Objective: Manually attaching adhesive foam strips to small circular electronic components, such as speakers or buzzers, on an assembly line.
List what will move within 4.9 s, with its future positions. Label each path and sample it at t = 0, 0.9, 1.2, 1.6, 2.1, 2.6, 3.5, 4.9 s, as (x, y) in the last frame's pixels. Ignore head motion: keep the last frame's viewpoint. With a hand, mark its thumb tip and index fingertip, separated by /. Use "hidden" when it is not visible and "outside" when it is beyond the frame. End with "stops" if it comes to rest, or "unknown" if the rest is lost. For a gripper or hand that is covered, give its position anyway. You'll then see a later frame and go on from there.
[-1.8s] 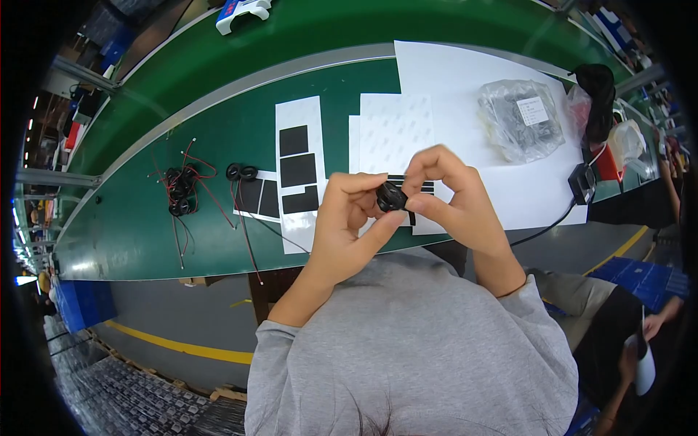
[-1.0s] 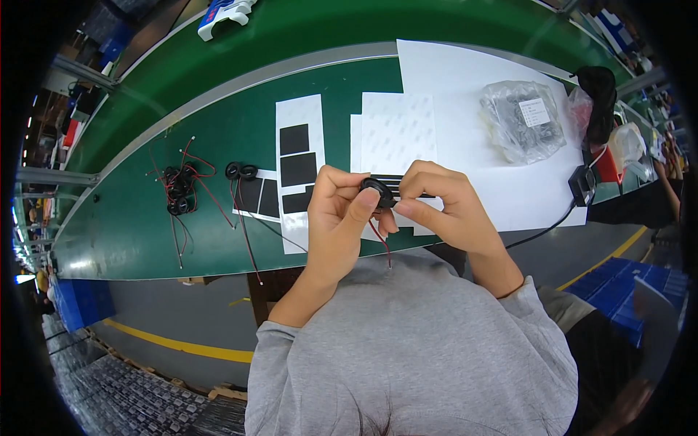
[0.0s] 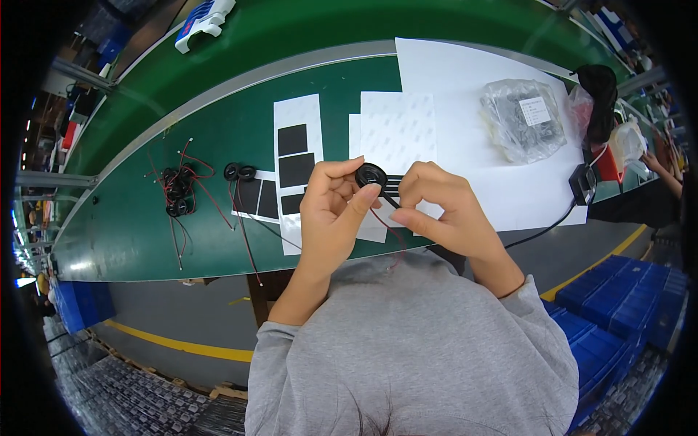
thin black foam strip: (393, 202) (392, 197) (391, 194) (388, 192) (388, 191) (386, 190) (384, 194) (391, 184)
left hand: (373, 189)/(362, 162) (371, 182)/(380, 172) (362, 179)/(367, 176) (361, 176)/(364, 179) (361, 178)/(355, 177) (353, 173)/(354, 179) (359, 175)/(359, 176) (385, 184)/(375, 178)
right hand: (399, 218)/(412, 212) (385, 209)/(401, 200) (392, 208)/(403, 200) (384, 207)/(394, 202) (386, 202)/(396, 198) (386, 202)/(393, 201) (386, 207)/(393, 205) (391, 198)/(400, 195)

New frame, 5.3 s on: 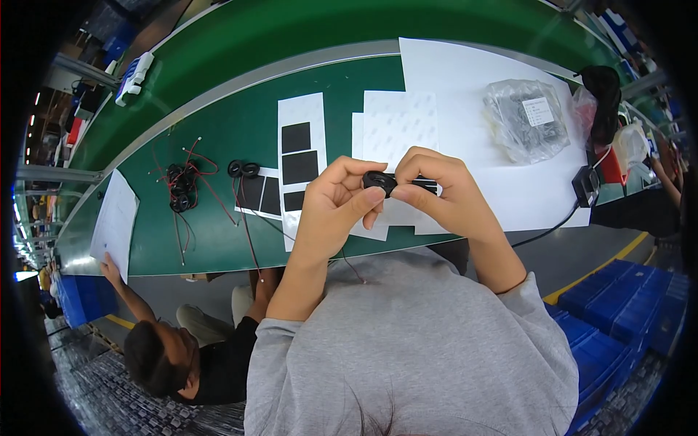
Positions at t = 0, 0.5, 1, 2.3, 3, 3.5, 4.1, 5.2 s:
round black speaker with red wires: (378, 183) (378, 181) (373, 180) (368, 174) (371, 178) (383, 175) (388, 169) (376, 186)
thin black foam strip: (394, 187) (394, 190) (385, 190) (375, 182) (384, 181) hidden hidden hidden
left hand: (381, 192)/(380, 169) (374, 192)/(381, 164) (364, 173)/(357, 165) (352, 166)/(350, 164) (369, 175)/(366, 170) (382, 180)/(374, 170) (377, 182)/(375, 175) (374, 194)/(366, 182)

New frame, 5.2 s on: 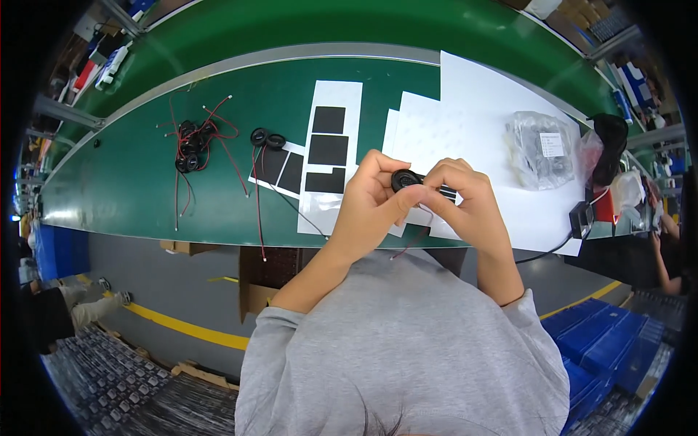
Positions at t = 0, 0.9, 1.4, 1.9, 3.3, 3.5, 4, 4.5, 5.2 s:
round black speaker with red wires: (406, 182) (406, 191) (401, 193) (399, 193) (271, 107) stops
round black speaker with red wires: hidden hidden hidden hidden (191, 141) (184, 146) (124, 160) (249, 186) (391, 219)
left hand: (417, 185)/(407, 173) (389, 166)/(399, 149) (386, 157)/(401, 145) (403, 175)/(411, 161) (202, 144)/(190, 135) (190, 143)/(177, 141) (142, 146)/(123, 138) (395, 193)/(391, 199) (406, 227)/(390, 211)
right hand: (419, 198)/(433, 197) (401, 210)/(403, 164) (393, 217)/(397, 168) (391, 215)/(391, 176) (423, 189)/(416, 179) (427, 187)/(422, 177) (405, 180)/(399, 169) stops

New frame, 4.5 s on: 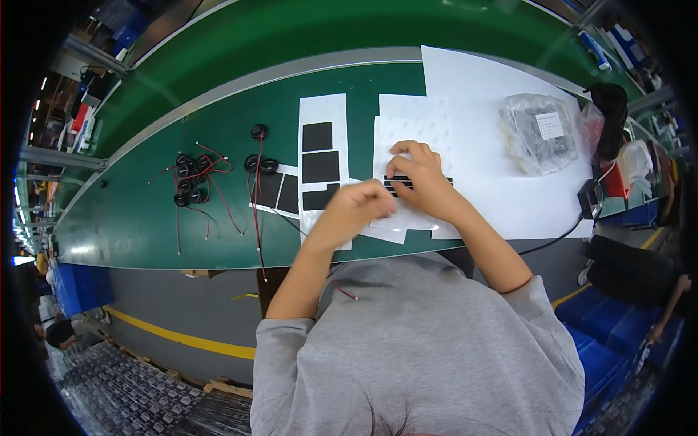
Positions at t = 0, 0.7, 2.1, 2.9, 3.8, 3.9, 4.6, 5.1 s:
round black speaker with red wires: (244, 219) (392, 228) (382, 219) (355, 190) (331, 176) stops
thin black foam strip: (405, 178) (405, 178) (441, 174) (467, 169) (444, 137) (437, 133) (454, 132) (453, 136)
left hand: (390, 203)/(388, 209) (408, 233)/(390, 219) (402, 222)/(382, 208) (359, 196)/(358, 174) (325, 178)/(328, 165) (318, 174)/(321, 165) (322, 183)/(325, 169) (317, 177)/(318, 166)
right hand: (400, 186)/(392, 176) (399, 187)/(393, 176) (441, 183)/(439, 186) (460, 170)/(445, 147) (435, 132)/(423, 123) (425, 127)/(414, 121) (438, 128)/(428, 125) (427, 133)/(420, 131)

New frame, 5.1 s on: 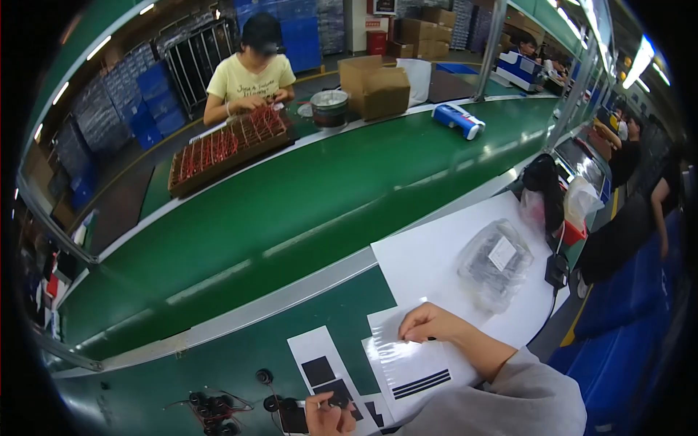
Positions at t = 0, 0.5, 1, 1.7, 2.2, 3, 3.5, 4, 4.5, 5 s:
round black speaker with red wires: (339, 400) (379, 406) (407, 428) (410, 425) (407, 419) (407, 425) (407, 420) (402, 422) (407, 422) (399, 412)
thin black foam strip: (430, 338) (418, 400) (431, 425) (423, 422) (419, 417) (434, 409) (429, 412) (421, 416) (419, 416) (417, 408)
left hand: (333, 404)/(329, 394) (383, 417)/(362, 399) (404, 434)/(393, 422) (403, 432)/(396, 422) (402, 425)/(393, 415) (413, 429)/(393, 423) (406, 424)/(396, 416) (398, 425)/(394, 417) (394, 426)/(401, 417) (397, 412)/(399, 402)
right hand: (406, 338)/(400, 337) (423, 398)/(415, 395) (436, 424)/(430, 422) (429, 423)/(421, 419) (424, 418)/(415, 414) (422, 417)/(420, 402) (432, 419)/(437, 410) (426, 420)/(433, 411) (423, 422)/(430, 414) (415, 417)/(422, 408)

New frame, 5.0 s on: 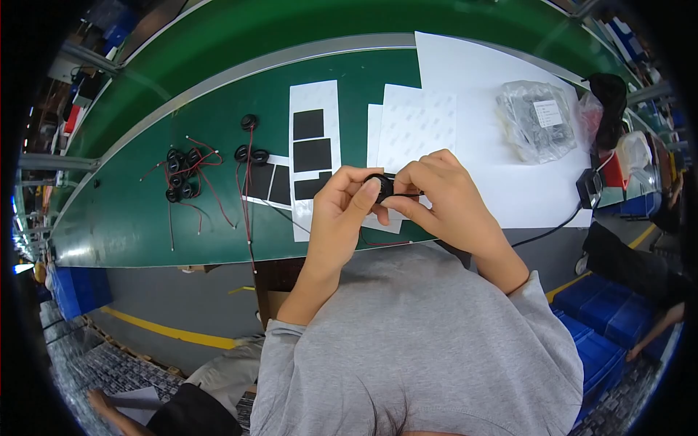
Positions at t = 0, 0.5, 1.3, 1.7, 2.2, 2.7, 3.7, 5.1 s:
left hand: (376, 182)/(384, 175) (351, 172)/(363, 175) (352, 169)/(374, 176) (389, 187)/(380, 177) (352, 169)/(371, 181) (384, 183)/(372, 181) (385, 182)/(381, 181) (379, 172)/(386, 176)

